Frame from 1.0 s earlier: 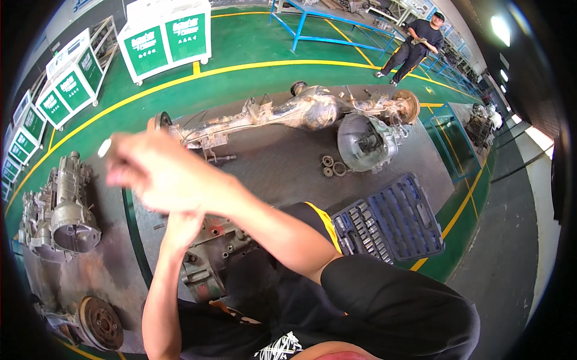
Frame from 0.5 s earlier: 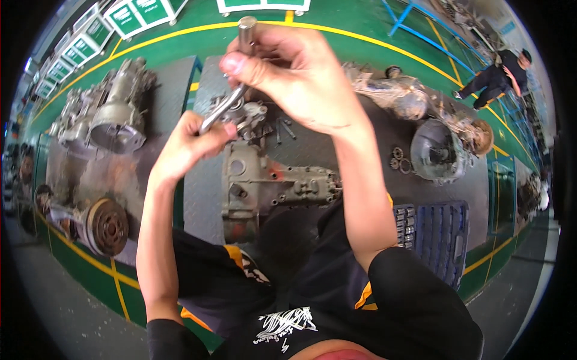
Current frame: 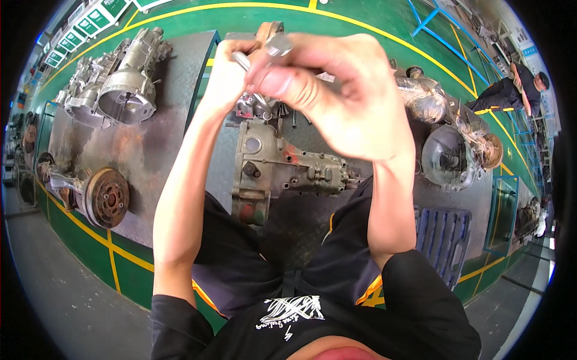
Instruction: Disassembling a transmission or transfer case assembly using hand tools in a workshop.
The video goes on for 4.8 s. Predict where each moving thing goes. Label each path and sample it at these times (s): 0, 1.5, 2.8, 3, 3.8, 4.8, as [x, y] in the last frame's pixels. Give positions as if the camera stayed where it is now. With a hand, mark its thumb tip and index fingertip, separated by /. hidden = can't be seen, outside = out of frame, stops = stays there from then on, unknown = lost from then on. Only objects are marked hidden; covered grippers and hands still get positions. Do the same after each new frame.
chrome crank-style speed wrench: [250, 63] [277, 65] [256, 79] [271, 77] [264, 98] [266, 72]
left hand: [262, 58]/[259, 48] [266, 79]/[266, 90] [310, 79]/[303, 72] [323, 83]/[314, 74] [316, 135]/[319, 132] [268, 80]/[270, 79]
right hand: [250, 90]/[255, 73] outside/[315, 44] [158, 109]/[189, 121] [167, 89]/[203, 101] [199, 1]/[208, 49] [326, 10]/[297, 52]

